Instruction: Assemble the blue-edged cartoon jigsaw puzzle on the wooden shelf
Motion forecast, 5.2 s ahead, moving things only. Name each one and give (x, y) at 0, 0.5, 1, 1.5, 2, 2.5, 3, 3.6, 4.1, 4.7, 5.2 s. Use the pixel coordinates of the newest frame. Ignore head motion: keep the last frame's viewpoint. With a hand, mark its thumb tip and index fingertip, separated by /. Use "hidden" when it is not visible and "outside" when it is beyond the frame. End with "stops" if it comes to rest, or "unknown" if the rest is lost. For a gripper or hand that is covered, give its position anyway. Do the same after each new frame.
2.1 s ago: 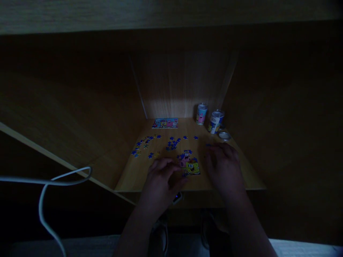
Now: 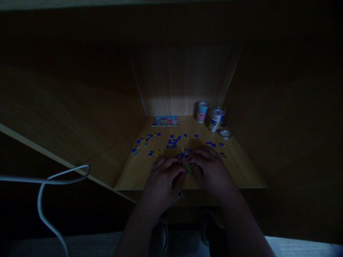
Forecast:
dark multicolored puzzle piece: hidden hidden hidden hidden hidden (163, 163) (163, 163) (163, 165) (166, 165) (174, 170) (182, 169)
left hand: (181, 174)/(187, 174) (179, 176)/(187, 173) (180, 175)/(186, 165) (175, 178)/(187, 171) (174, 177)/(186, 158) (149, 161)/(151, 158) (160, 166)/(162, 162) (159, 166)/(160, 165) (164, 168)/(162, 166) (172, 173)/(172, 169) (181, 175)/(181, 170)
right hand: (196, 164)/(187, 164) (195, 163)/(188, 163) (196, 163)/(188, 164) (196, 164)/(187, 164) (196, 164)/(188, 164) (197, 163)/(189, 162) (211, 157)/(204, 156) (209, 156)/(203, 156) stops

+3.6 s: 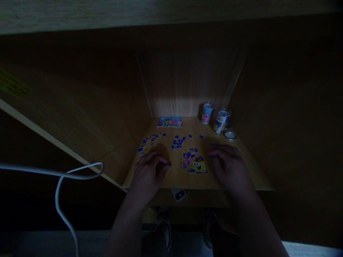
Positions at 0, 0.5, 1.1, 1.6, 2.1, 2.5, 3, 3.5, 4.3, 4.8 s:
dark multicolored puzzle piece: (169, 164) (172, 165) (180, 170) (188, 169) (189, 169) (189, 169) (189, 170) (188, 170) (176, 168) (176, 169)
left hand: (165, 166)/(166, 164) (170, 167)/(168, 165) (178, 172)/(178, 169) (186, 174)/(187, 169) (187, 173)/(188, 168) (187, 174)/(188, 169) (185, 173)/(186, 170) (185, 173)/(188, 170) (166, 164)/(167, 156) (162, 168)/(166, 167)
right hand: (215, 157)/(209, 156) (214, 157)/(208, 156) (214, 157)/(208, 157) (213, 157)/(207, 157) (213, 158)/(207, 158) (212, 158)/(207, 158) (211, 158)/(207, 158) (209, 159)/(204, 159) (209, 161)/(202, 162) (185, 176)/(177, 177)

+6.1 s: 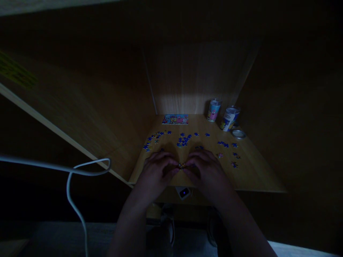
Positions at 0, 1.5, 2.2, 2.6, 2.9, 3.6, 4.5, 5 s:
blue and yellow puzzle piece: (234, 165) (234, 165) (234, 165) (234, 165) (234, 165) (234, 165) (236, 163) (219, 156)
left hand: (176, 169)/(179, 167) (177, 168)/(176, 168) (177, 168)/(177, 169) (175, 167)/(180, 165) (177, 168)/(179, 166) (174, 163)/(177, 163) (177, 164)/(182, 165) (178, 163)/(183, 162)
right hand: (186, 169)/(187, 168) (187, 169)/(187, 169) (189, 170)/(184, 171) (192, 169)/(184, 168) (186, 169)/(186, 169) (188, 167)/(186, 168) (238, 164)/(237, 166) (221, 160)/(217, 155)

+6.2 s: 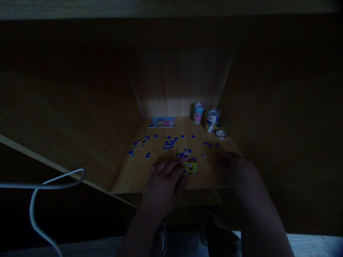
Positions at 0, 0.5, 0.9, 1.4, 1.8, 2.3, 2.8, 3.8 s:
pink puzzle piece: (204, 156) (201, 157) (200, 158) (191, 160) (179, 166) (178, 168) (179, 169) (181, 168)
left hand: (184, 177)/(187, 172) (166, 167)/(170, 164) (161, 165)/(164, 164) (167, 168)/(170, 167) (176, 173)/(176, 168) (176, 173)/(177, 171) (174, 175)/(178, 174) (178, 178)/(180, 168)
right hand: (220, 161)/(217, 160) (204, 155)/(207, 156) (201, 158)/(204, 158) (195, 160)/(193, 161) (183, 166)/(181, 166) (182, 167)/(179, 167) (183, 168)/(178, 170) (190, 166)/(185, 170)

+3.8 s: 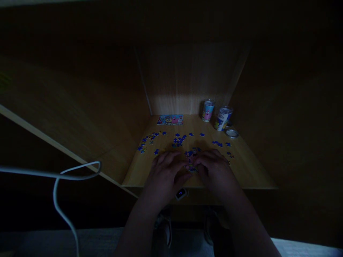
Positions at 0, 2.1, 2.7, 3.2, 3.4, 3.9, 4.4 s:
blue puzzle piece: (215, 142) (215, 142) (215, 142) (212, 146) (211, 148) stops
left hand: (187, 175)/(189, 165) (197, 211)/(207, 183) (194, 206)/(199, 179) (182, 195)/(178, 168) (178, 190)/(173, 164) (206, 186)/(201, 167) (200, 182)/(198, 172)
right hand: (199, 164)/(194, 168) (187, 194)/(180, 188) (186, 200)/(182, 200) (211, 154)/(214, 144) (208, 155)/(209, 144) (213, 153)/(213, 149) (213, 153)/(213, 154)

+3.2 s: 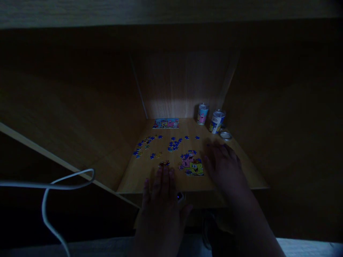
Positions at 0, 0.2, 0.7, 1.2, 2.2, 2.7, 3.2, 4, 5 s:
blue puzzle piece: (208, 149) (207, 151) (205, 154) (206, 153) (196, 156) stops
left hand: (179, 200)/(175, 172) (175, 195)/(170, 169) (202, 189)/(197, 170) (197, 185)/(194, 176) (196, 184)/(195, 176) stops
right hand: (206, 157)/(209, 146) (204, 158)/(204, 147) (209, 156)/(209, 152) (209, 156)/(209, 157) (202, 158)/(197, 158) (200, 159)/(196, 159) (199, 160)/(195, 160) (204, 160)/(196, 155) (237, 157)/(232, 148)

